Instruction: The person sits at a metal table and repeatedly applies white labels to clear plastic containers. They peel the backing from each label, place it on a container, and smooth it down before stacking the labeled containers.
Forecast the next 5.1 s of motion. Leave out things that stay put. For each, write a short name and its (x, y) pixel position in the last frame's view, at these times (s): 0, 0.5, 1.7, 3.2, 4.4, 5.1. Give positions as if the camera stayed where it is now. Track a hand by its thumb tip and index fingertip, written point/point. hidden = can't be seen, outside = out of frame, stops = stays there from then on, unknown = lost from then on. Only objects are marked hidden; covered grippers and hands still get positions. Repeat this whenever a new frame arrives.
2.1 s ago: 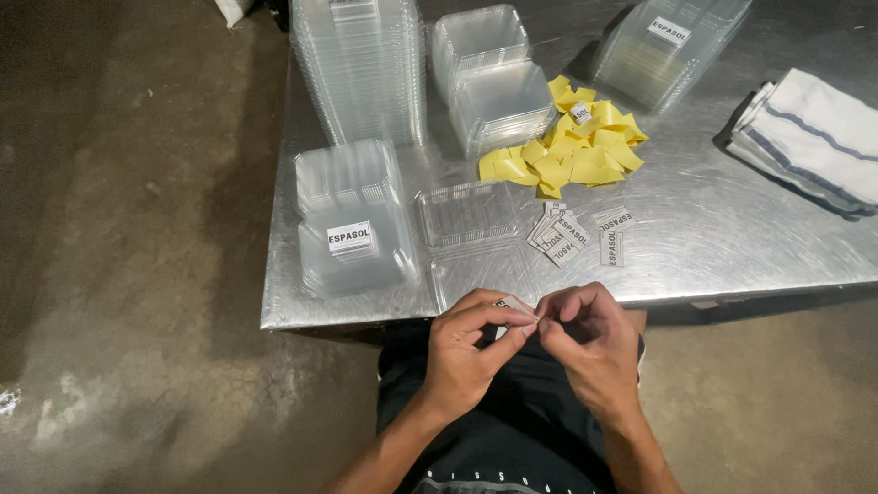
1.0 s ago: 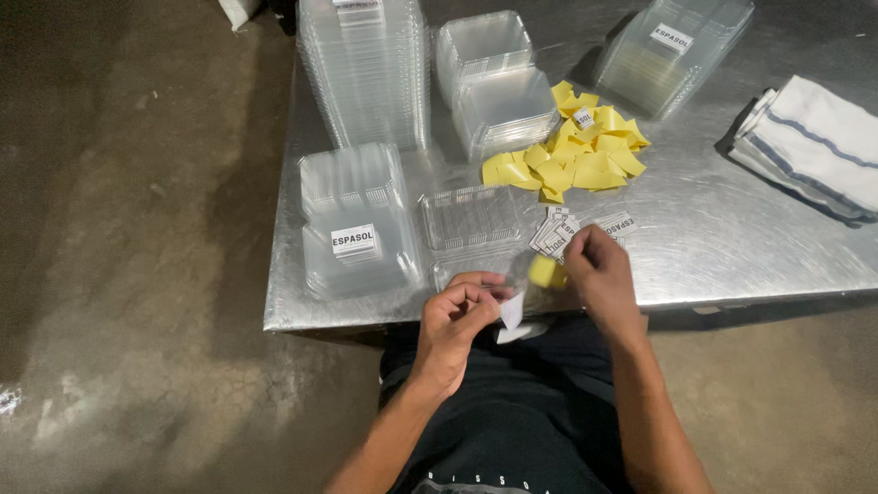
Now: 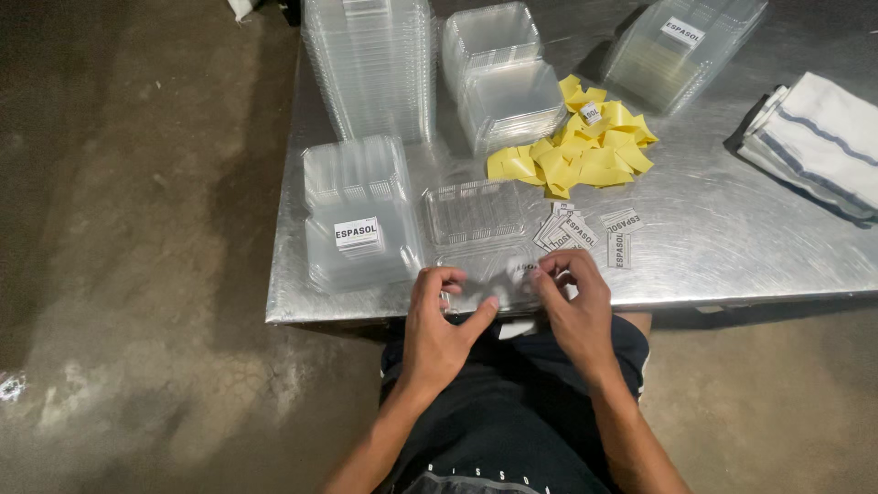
clear clamshell container: (481, 244) (482, 249) (485, 249) (478, 248) (354, 204) (418, 210)
stack of labeled clear containers: (361, 218) (361, 218) (361, 218) (361, 218) (358, 211) (422, 217)
white ESPASOL label: (530, 270) (497, 288) (489, 282) (486, 279) (351, 230) (434, 259)
left hand: (492, 305)/(464, 283) (487, 293)/(473, 295) (481, 287)/(467, 293) (473, 298)/(438, 273) (318, 233)/(293, 223) (360, 269)/(356, 248)
right hand: (534, 274)/(540, 270) (515, 287)/(522, 289) (506, 274)/(519, 277) (507, 271)/(539, 260) (420, 226)/(445, 212) (482, 246)/(499, 209)

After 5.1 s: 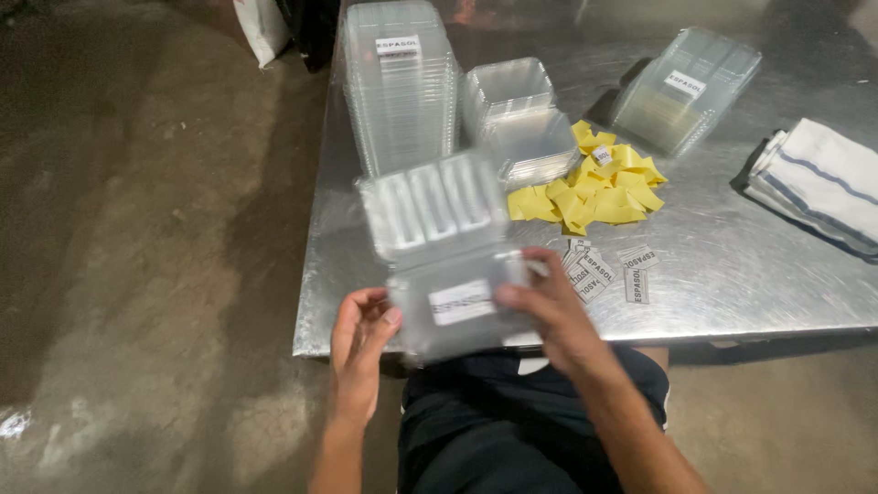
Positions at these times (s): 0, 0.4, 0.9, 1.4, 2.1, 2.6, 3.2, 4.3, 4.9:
clear clamshell container: (446, 255) (780, 19) (769, 7) outside (738, 46) stops
stack of labeled clear containers: (447, 261) (767, 43) (753, 33) outside (724, 63) stops
stack of unlabeled clear containers: (519, 123) (519, 123) (519, 123) (519, 123) (519, 123) (530, 119) (524, 207) (533, 265) (533, 265)
clear clamshell container: hidden hidden hidden hidden hidden hidden (533, 198) (533, 263) (533, 263)
white ESPASOL label: (461, 302) (755, 35) (765, 7) outside (724, 48) stops
white ESPASOL label: hidden hidden hidden hidden hidden hidden hidden (595, 300) (550, 322)
left hand: (391, 311)/(385, 290) (464, 299)/(455, 283) (515, 235)/(497, 221) (616, 169)/(600, 161) (517, 171)/(485, 170) (540, 116)/(500, 148) (491, 251)/(473, 225) (552, 327)/(540, 289) (567, 343)/(568, 331)
right hand: (508, 290)/(520, 254) (795, 53)/(770, 49) (806, 11)/(790, 27) outside (744, 55)/(755, 63) (569, 120)/(584, 116) (610, 219)/(587, 203) (606, 300)/(606, 297) (581, 338)/(582, 326)

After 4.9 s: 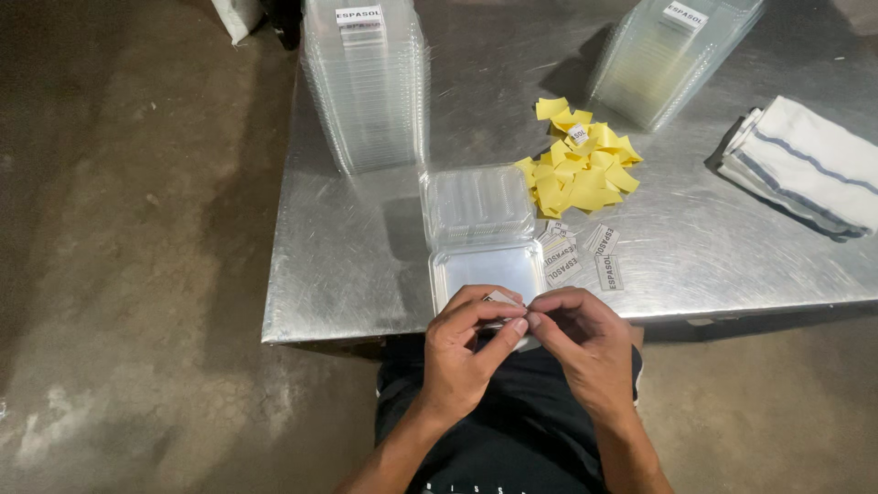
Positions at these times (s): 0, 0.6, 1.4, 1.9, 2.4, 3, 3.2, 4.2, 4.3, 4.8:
white ESPASOL label: (503, 303) (504, 309) (502, 300) (491, 293) (484, 290) (503, 282) (502, 281) (490, 283) stops
left hand: (518, 325)/(518, 313) (520, 332)/(521, 319) (512, 325)/(510, 319) (480, 306)/(469, 284) (498, 309)/(457, 267) (483, 290)/(474, 289) (483, 288)/(473, 288) (477, 287)/(466, 287) (477, 287)/(466, 285) (466, 276)/(429, 259)
right hand: (536, 318)/(538, 306) (537, 318)/(545, 310) (535, 316)/(551, 305) (568, 220)/(576, 192) (507, 304)/(518, 294) (525, 275)/(531, 276) (525, 274)/(533, 272) (506, 276)/(518, 274) (507, 276)/(525, 269) (529, 263)/(544, 258)

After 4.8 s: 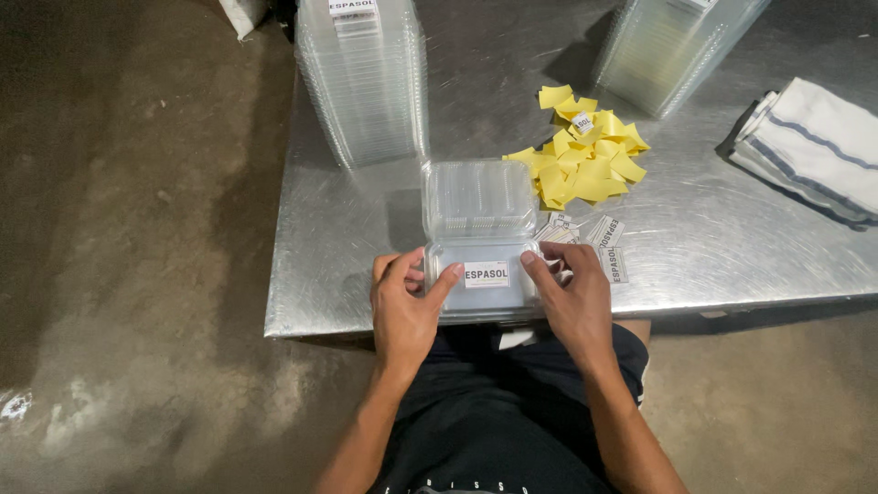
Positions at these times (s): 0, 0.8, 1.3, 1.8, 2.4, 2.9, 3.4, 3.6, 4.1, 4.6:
clear clamshell container: (481, 239) (484, 245) (479, 236) (475, 226) (472, 223) (387, 203) (325, 234) (341, 239) (347, 252) (347, 252)
white ESPASOL label: (486, 274) (493, 281) (475, 274) (469, 269) (468, 266) (397, 252) (348, 243) (357, 256) (356, 270) (356, 270)
white ESPASOL label: hidden hidden hidden hidden hidden hidden (558, 258) (558, 258) (562, 272) (526, 306)
left hand: (462, 270)/(426, 252) (466, 274)/(428, 255) (516, 326)/(483, 248) (513, 318)/(497, 243) (516, 317)/(497, 243) (394, 285)/(376, 198) (370, 294)/(368, 260) (364, 306)/(370, 280) (422, 287)/(419, 276) (525, 321)/(529, 307)
right hand: (526, 256)/(544, 250) (531, 267)/(545, 247) (561, 271)/(553, 244) (551, 312)/(548, 262) (547, 308)/(556, 268) (557, 296)/(569, 292) (532, 326)/(538, 318) (538, 324)/(548, 310) (566, 268)/(584, 264) (563, 302)/(554, 282)

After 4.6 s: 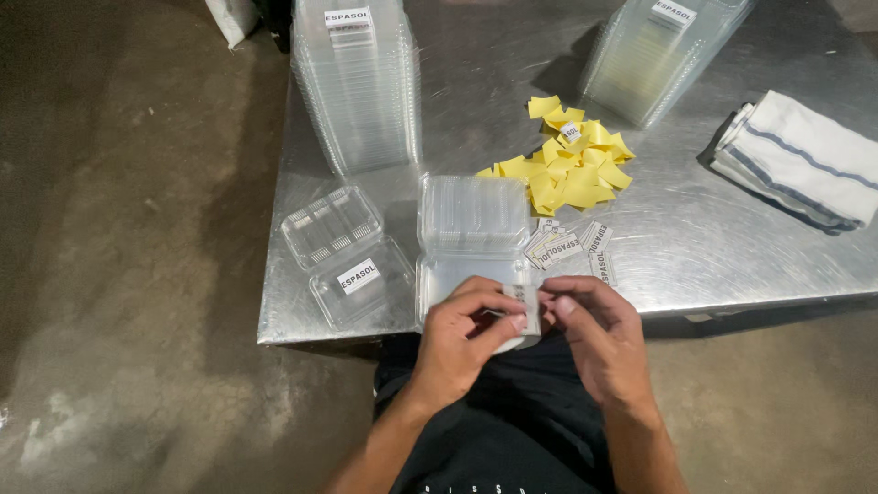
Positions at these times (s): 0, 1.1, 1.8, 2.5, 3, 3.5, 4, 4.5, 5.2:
white ESPASOL label: (523, 309) (501, 313) (499, 302) (471, 280) (518, 283) (493, 288) (482, 295) stops
left hand: (522, 323)/(525, 309) (517, 338)/(515, 325) (513, 332)/(509, 325) (478, 298)/(457, 274) (471, 311)/(446, 279) (474, 300)/(460, 296) (469, 304)/(458, 305) (470, 306)/(459, 307) (464, 287)/(424, 264)
right hand: (558, 305)/(549, 285) (544, 326)/(556, 316) (539, 323)/(558, 315) (532, 278)/(536, 267) (536, 285)/(536, 285) (518, 288)/(521, 287) (504, 291)/(514, 291) (498, 291)/(512, 289) (517, 274)/(539, 270)

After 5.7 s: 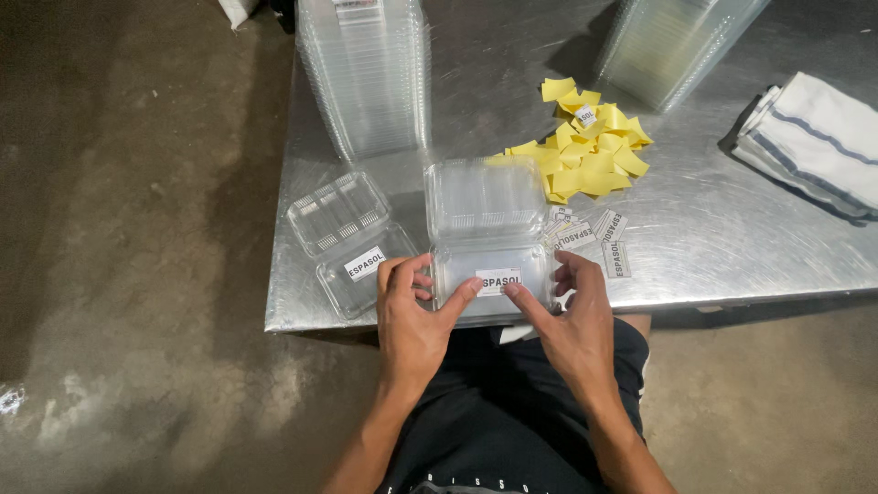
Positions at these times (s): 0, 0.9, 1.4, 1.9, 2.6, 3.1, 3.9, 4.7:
clear clamshell container: (488, 239) (356, 227) stops
white ESPASOL label: (498, 283) (362, 253) (370, 251) stops
white ESPASOL label: (616, 259) (612, 254) (541, 299) (512, 298) (520, 309) (506, 304) (509, 305) (504, 311)
label with yellow backing: hidden hidden (546, 316) (583, 245) (590, 246) stops
left hand: (475, 286)/(434, 257) (339, 258)/(301, 258) (524, 308)/(512, 274) (510, 295)/(494, 273) (511, 313)/(520, 296) (513, 316)/(517, 307) (520, 323)/(524, 311) (524, 326)/(517, 308)
right hand: (510, 291)/(561, 257) (603, 262)/(629, 257) (558, 300)/(561, 285) (590, 254)/(593, 241) (534, 304)/(545, 278) (533, 314)/(549, 289) (540, 313)/(560, 302) (542, 314)/(556, 302)

